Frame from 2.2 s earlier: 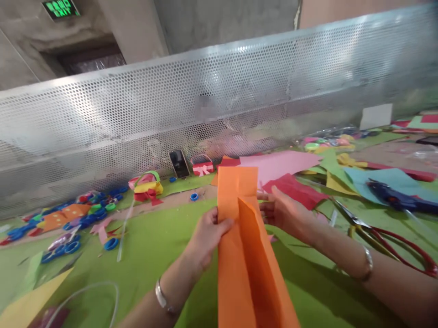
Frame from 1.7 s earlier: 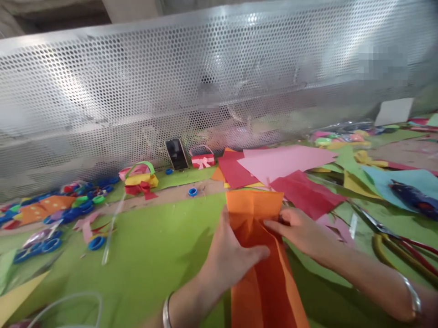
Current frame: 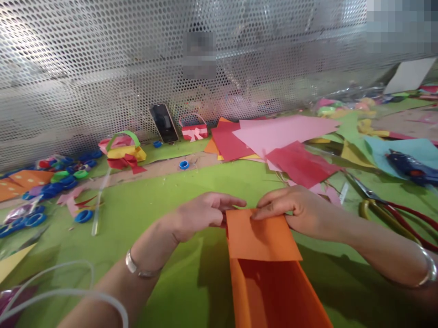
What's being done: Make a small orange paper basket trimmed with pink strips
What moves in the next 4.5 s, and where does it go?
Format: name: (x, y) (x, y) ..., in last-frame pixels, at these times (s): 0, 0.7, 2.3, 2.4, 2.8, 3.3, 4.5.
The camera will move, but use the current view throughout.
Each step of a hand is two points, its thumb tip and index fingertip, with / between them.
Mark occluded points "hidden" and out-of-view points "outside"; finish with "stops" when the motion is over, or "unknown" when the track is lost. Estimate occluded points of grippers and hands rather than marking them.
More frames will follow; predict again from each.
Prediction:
orange paper sheet: (270, 278) (274, 287) (275, 293) (278, 295) (286, 293) (278, 266) (277, 265)
left hand: (233, 223)/(250, 208) (252, 232)/(251, 230) (234, 235)/(238, 239) (237, 237)/(240, 239) (230, 251)/(254, 215) (240, 204)/(233, 224) (231, 200)/(241, 199)
right hand: (272, 214)/(248, 223) (282, 228)/(250, 218) (273, 226)/(260, 226) (276, 227)/(261, 230) (286, 233)/(249, 210) (285, 218)/(258, 193) (267, 195)/(252, 194)

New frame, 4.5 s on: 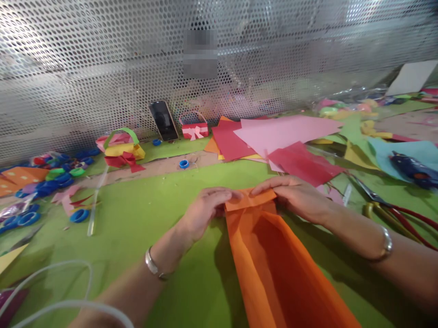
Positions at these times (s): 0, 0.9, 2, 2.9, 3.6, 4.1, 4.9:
orange paper sheet: (281, 269) (287, 271) (298, 267) (271, 257) (278, 263) (273, 269) (273, 278)
left hand: (232, 200)/(243, 200) (242, 195)/(247, 193) (245, 182)/(248, 183) (252, 187)/(248, 182) (245, 202)/(249, 189) (246, 206)/(239, 200) (241, 209)/(247, 202)
right hand: (269, 196)/(254, 195) (257, 193)/(254, 188) unknown

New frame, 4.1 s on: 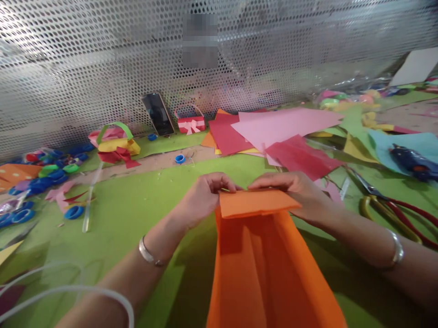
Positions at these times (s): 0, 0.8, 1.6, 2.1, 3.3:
orange paper sheet: (267, 264) (267, 273) (276, 291) (272, 293) (271, 294)
left hand: (240, 202)/(234, 196) (236, 204)/(243, 198) (232, 215)/(238, 225) (228, 216)/(238, 225) (230, 214)/(236, 221)
right hand: (259, 196)/(250, 195) (278, 200)/(247, 205) (287, 206)/(278, 218) (276, 206)/(274, 221) (269, 208)/(268, 223)

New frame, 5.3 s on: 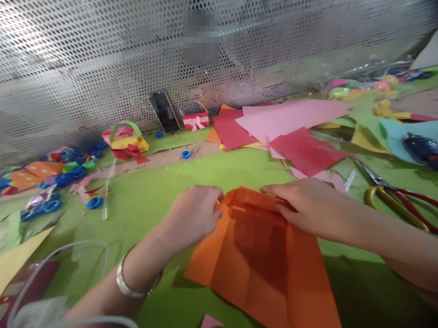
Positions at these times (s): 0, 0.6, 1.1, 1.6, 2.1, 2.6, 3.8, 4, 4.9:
orange paper sheet: (264, 255) (283, 243) (270, 222) (259, 205) (241, 218) (233, 227) (239, 242) (242, 232) (279, 239)
left hand: (218, 209)/(221, 209) (291, 254)/(273, 235) (281, 245)/(265, 226) (224, 268)/(228, 290) (268, 277)/(272, 249) unknown
right hand: (282, 199)/(269, 201) (275, 201)/(265, 195) (278, 184)/(269, 179) (281, 188)/(269, 176) (277, 222)/(279, 222) (278, 223)/(295, 234) (302, 255)/(292, 256) (306, 258)/(292, 253) unknown

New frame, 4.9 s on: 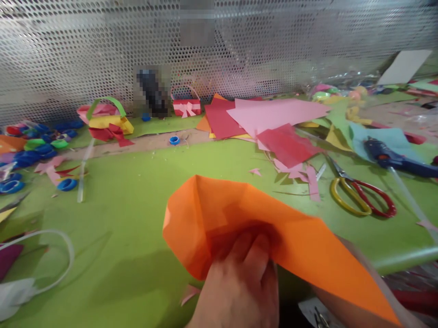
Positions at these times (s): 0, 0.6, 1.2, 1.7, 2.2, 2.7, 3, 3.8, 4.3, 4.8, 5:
orange paper sheet: (257, 219) (271, 228) (246, 231) (254, 233) (241, 203) (249, 192) (250, 191) (242, 190) (239, 191) (295, 187) (288, 191)
left hand: (264, 257)/(277, 245) (253, 256)/(269, 251) (254, 260)/(270, 266) (250, 254)/(266, 257) (254, 256)/(251, 248) (248, 252)/(270, 227) (257, 246)/(285, 227) (281, 231)/(260, 209) (252, 225)/(256, 215) (247, 266)/(212, 253) (244, 258)/(221, 247)

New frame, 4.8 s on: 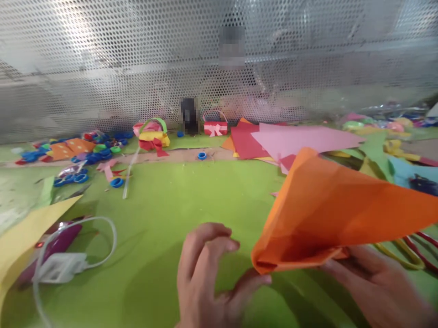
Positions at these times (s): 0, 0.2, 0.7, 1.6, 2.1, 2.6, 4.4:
orange paper sheet: (325, 214) (317, 217) (306, 218) (306, 222) (323, 236) (328, 234) (256, 227)
left hand: (273, 280)/(241, 260) (269, 273)/(247, 258) (246, 263)/(253, 231) (246, 259)/(265, 241) (237, 260)/(239, 263) (243, 265)/(240, 241) (254, 270)/(257, 259)
right hand: (316, 251)/(314, 247) (307, 249)/(301, 251) (302, 251)/(298, 250) (297, 261)/(292, 250) unknown

